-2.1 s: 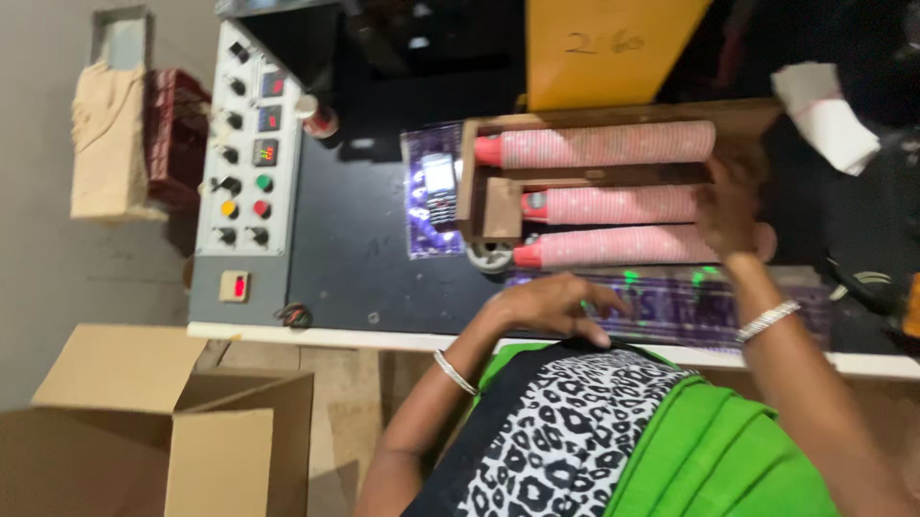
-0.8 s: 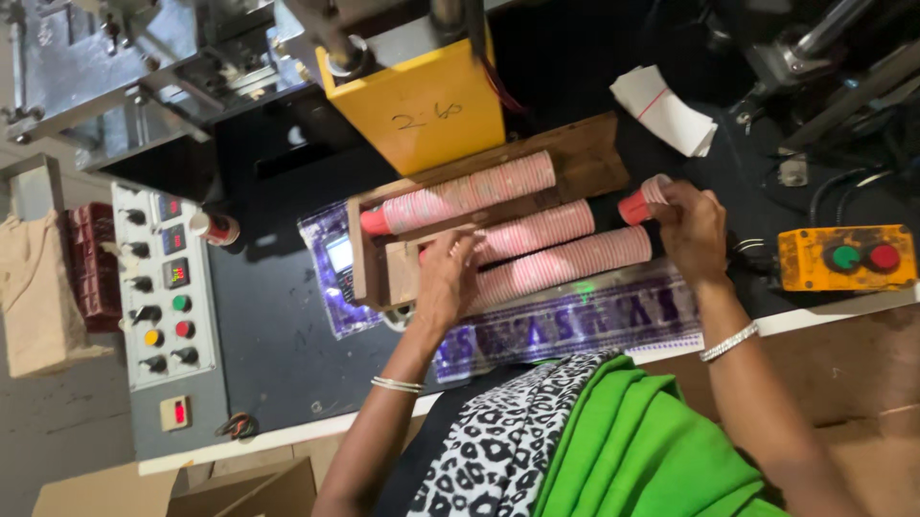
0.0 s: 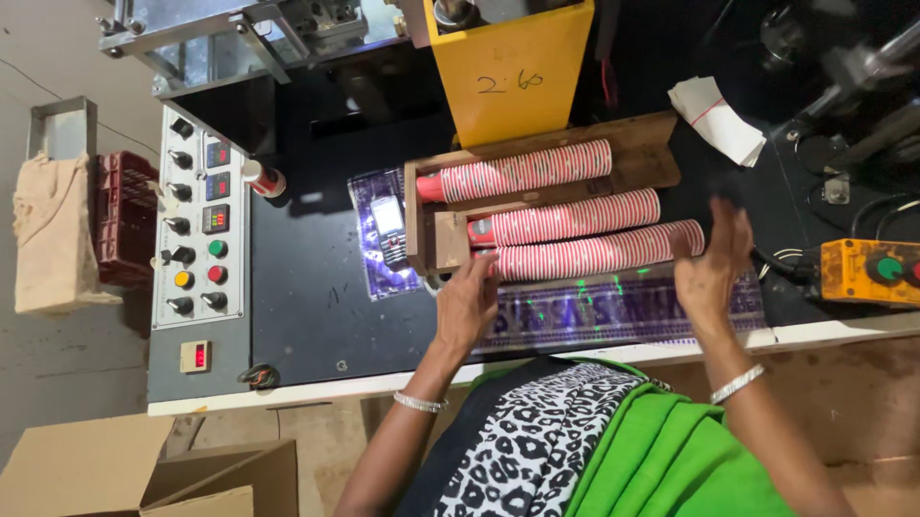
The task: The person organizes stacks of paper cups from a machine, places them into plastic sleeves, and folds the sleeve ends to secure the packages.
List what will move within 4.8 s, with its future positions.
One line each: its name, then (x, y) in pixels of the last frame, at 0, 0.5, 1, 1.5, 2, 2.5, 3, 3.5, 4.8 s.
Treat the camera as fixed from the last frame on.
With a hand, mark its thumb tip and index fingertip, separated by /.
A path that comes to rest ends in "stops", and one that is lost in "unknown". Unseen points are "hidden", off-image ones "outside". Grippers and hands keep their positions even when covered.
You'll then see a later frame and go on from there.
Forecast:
stack of red paper cups: (515, 172) (515, 167) (588, 189) (569, 211) (582, 206) (596, 209) (594, 206) (614, 158) (509, 155)
left hand: (498, 279)/(495, 257) (510, 201)/(526, 158) (523, 197)/(517, 168) (503, 235)/(497, 215) (514, 243)/(504, 236) (523, 244)/(503, 250) (515, 245)/(500, 221) (499, 244)/(494, 230) (660, 302)/(664, 276)
right hand: (668, 232)/(713, 201) (532, 190)/(548, 140) (572, 213)/(584, 164) (542, 245)/(566, 192) (540, 239)/(554, 192) (572, 228)/(559, 212) (553, 239)/(554, 214) (577, 187)/(582, 148) (736, 319)/(738, 314)

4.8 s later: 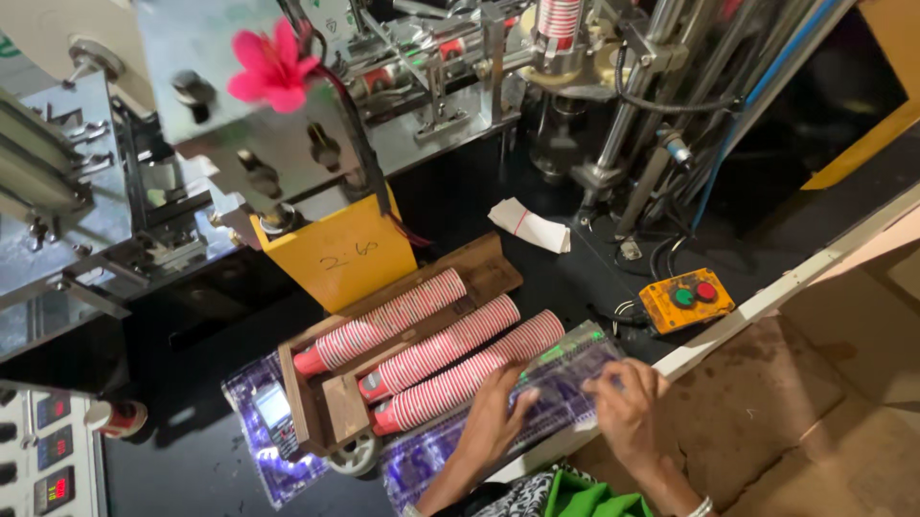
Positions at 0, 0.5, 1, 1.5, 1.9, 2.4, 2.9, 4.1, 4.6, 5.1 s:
stack of red paper cups: (381, 322) (381, 322) (381, 322) (381, 322) (394, 320) (450, 397) (415, 444) (437, 422) (359, 404) (492, 436)
clear purple-printed plastic sleeve: (510, 416) (516, 405) (473, 421) (432, 405) (397, 398) (379, 388) (296, 428) (425, 422) (349, 423) (472, 461)
left hand: (534, 398)/(529, 373) (542, 380)/(529, 373) (501, 398)/(497, 378) (405, 380)/(405, 381) (340, 352)/(335, 360) (365, 340)/(353, 339) (279, 354)/(276, 352) (454, 487)/(446, 487) (449, 464)/(437, 458) (414, 449)/(421, 442)
right hand: (594, 385)/(592, 381) (560, 390)/(582, 392) (520, 388)/(514, 372) (474, 395)/(469, 392) (434, 311)/(432, 274) (410, 338)/(389, 329) (364, 408)/(327, 393) (528, 463)/(514, 455) (469, 431)/(429, 406) (500, 386)/(498, 402)

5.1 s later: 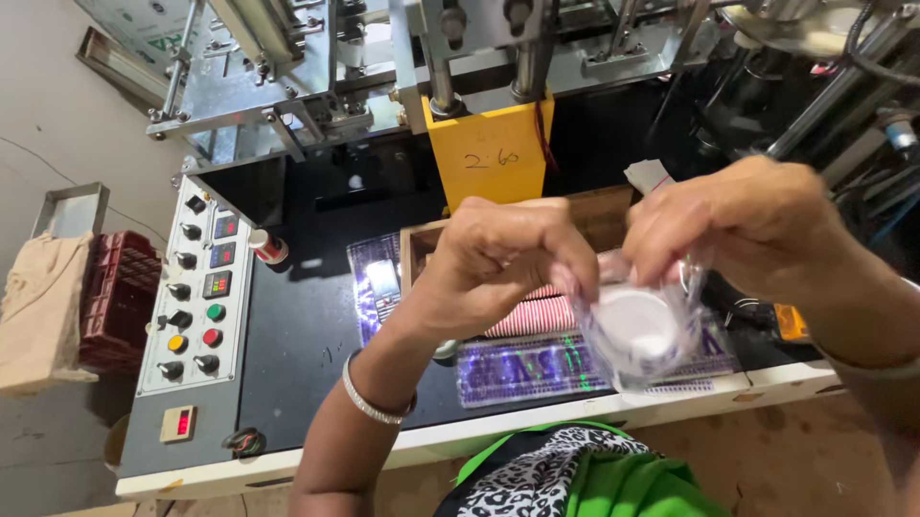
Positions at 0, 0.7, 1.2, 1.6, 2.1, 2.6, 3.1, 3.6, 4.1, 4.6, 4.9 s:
stack of red paper cups: (637, 330) (619, 362) (716, 218) (693, 178) (605, 242) (603, 248) (572, 275) (527, 328) (446, 329) (299, 329) (299, 329)
stack of red paper cups: (539, 317) (539, 317) (539, 317) (539, 317) (539, 317) (539, 317) (539, 317) (539, 317) (539, 317) (564, 302) (576, 275)
clear purple-printed plastic sleeve: (637, 323) (622, 327) (728, 214) (701, 162) (612, 235) (605, 232) (575, 263) (526, 321) (444, 323) (299, 326) (299, 326)
left hand: (581, 297)/(584, 297) (530, 249)/(532, 259) (696, 289)/(694, 218) (684, 182)/(662, 152) (572, 92)/(599, 76) (596, 169)/(608, 154) (574, 238)/(572, 244) (525, 270)/(509, 256) (464, 376)/(443, 321) (481, 338)/(483, 297) (491, 320)/(494, 279)
right hand: (680, 274)/(672, 289) (760, 270)/(755, 258) (650, 257)/(649, 239) (796, 81)/(814, 81) (677, 89)/(659, 73) (596, 213)/(621, 179) (581, 237)/(593, 216) (542, 268)/(556, 272) (522, 233)/(542, 228) (652, 289)/(668, 287) (664, 270)/(664, 280)

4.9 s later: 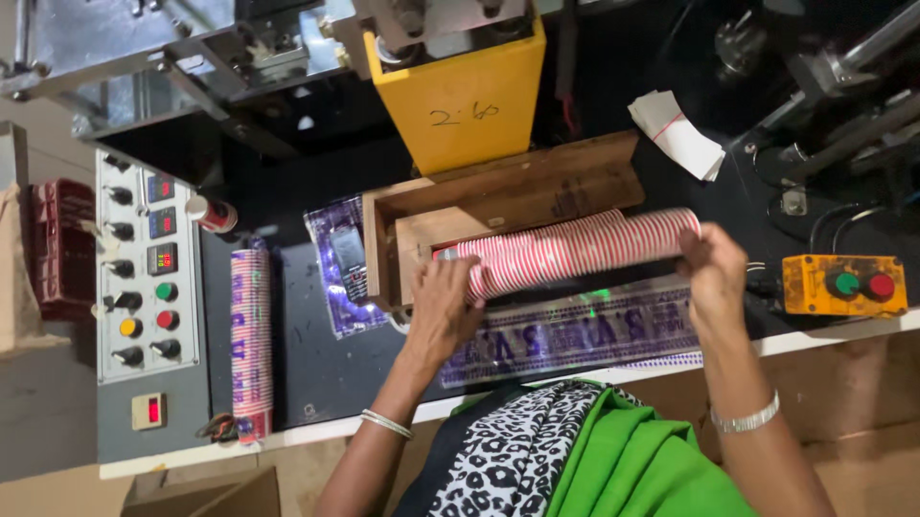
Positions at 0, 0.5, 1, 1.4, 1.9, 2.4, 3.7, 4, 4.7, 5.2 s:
stack of red paper cups: (572, 253) (495, 191) (493, 194) (486, 198) stops
stack of red paper cups: (539, 233) (539, 233) (539, 233) (546, 244) (554, 245) (567, 247) stops
clear purple-printed plastic sleeve: (575, 333) (575, 333) (575, 333) (575, 333) (575, 333) (575, 333) (575, 333) (575, 333) (575, 333) (585, 317)
few nested red paper cups: hidden hidden (588, 176) (638, 223) hidden hidden hidden hidden hidden hidden
red paper cup: hidden hidden hidden hidden (581, 179) (663, 216) hidden hidden hidden hidden
left hand: (474, 304)/(475, 260) (490, 221)/(482, 180) (538, 206)/(575, 175) (510, 253)/(510, 214) (553, 210)/(577, 171) (489, 259)/(487, 227) (488, 295)/(495, 284) (501, 311)/(506, 301) (502, 365)/(510, 330) (565, 362)/(586, 312)
right hand: (677, 234)/(676, 245) (595, 201)/(602, 180) (583, 193)/(595, 190) (643, 229)/(658, 222) (592, 182)/(595, 177) (679, 216)/(675, 218) outside outside (645, 287)/(686, 266) (689, 320)/(689, 317)

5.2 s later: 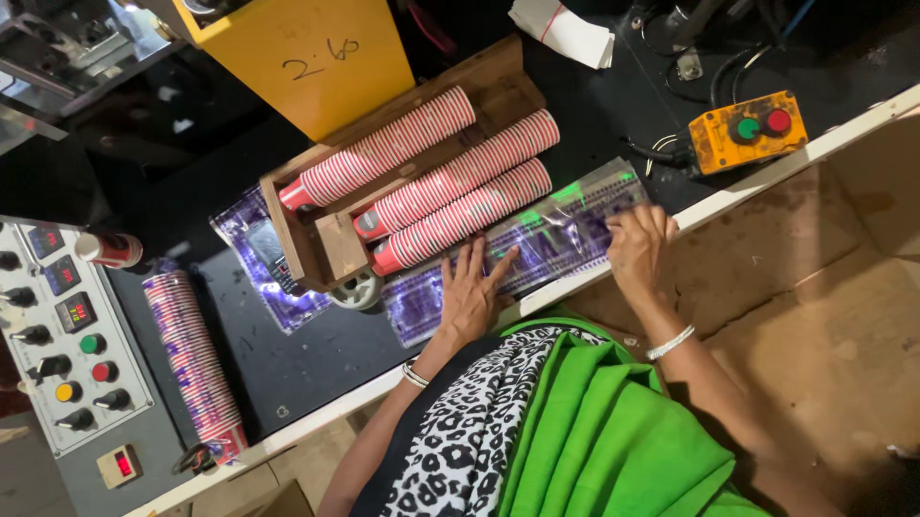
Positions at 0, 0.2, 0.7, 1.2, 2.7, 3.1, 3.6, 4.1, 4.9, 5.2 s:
stack of red paper cups: (378, 149) (378, 149) (378, 149) (378, 149) (428, 185) (489, 236) (473, 270) (522, 263) (287, 240) (476, 428)
clear purple-printed plastic sleeve: (520, 253) (524, 259) (508, 282) (461, 292) (368, 231) (301, 203) (332, 224) (501, 272) (112, 436) hidden
left hand: (510, 301)/(515, 247) (543, 251)/(528, 214) (521, 237)/(506, 227) (463, 247)/(464, 242) (317, 166)/(315, 170) (251, 81)/(231, 81) (329, 130)/(326, 120) (526, 357)/(524, 356) (615, 398)/(554, 386) (229, 345)/(194, 277)
right hand: (614, 225)/(613, 222) (594, 239)/(596, 242) (542, 244)/(561, 251) (496, 243)/(485, 230) (474, 186)/(438, 206) (468, 155)/(426, 175) (425, 200)/(396, 212) (576, 290)/(571, 280) (517, 314)/(487, 270) (515, 253)/(508, 279)

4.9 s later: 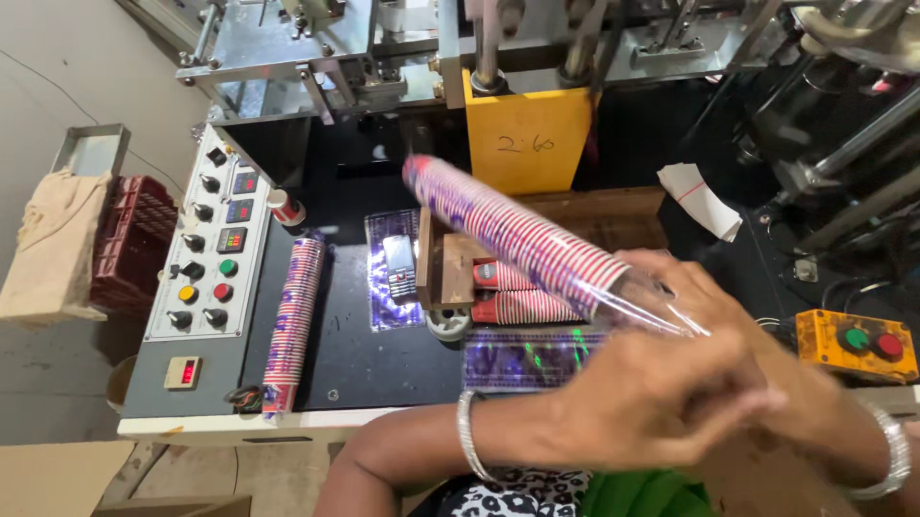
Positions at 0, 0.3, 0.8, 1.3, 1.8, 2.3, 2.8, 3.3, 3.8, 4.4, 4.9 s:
stack of red paper cups: (515, 237) (660, 381) (687, 229) outside (771, 208) (692, 226) (593, 311) (586, 347) (549, 323) (265, 276) (295, 320)
stack of red paper cups: (539, 307) (539, 307) (539, 307) (539, 307) (539, 307) (539, 307) (539, 307) (539, 307) (539, 307) (539, 307) (561, 284)
clear purple-printed plastic sleeve: (529, 247) (666, 343) (679, 230) outside (766, 196) (689, 199) (601, 297) (586, 328) (554, 317) (264, 273) (295, 316)
left hand: (760, 400)/(707, 384) (602, 231)/(596, 196) (752, 318)/(759, 242) (755, 167)/(751, 113) (661, 112)/(698, 76) (673, 198)/(686, 182) (619, 267)/(625, 236) (588, 276)/(594, 278) (568, 260)/(581, 256) (299, 317)/(253, 275) (480, 323)/(498, 288)
right hand: (649, 359)/(642, 314) (739, 264)/(739, 270) (749, 266)/(743, 253) (857, 185)/(861, 181) (757, 131)/(765, 100) (675, 226)/(706, 203) (653, 249)/(662, 234) (595, 262)/(610, 274) (584, 245)/(590, 260) (619, 265)/(634, 251) (669, 307)/(673, 303)

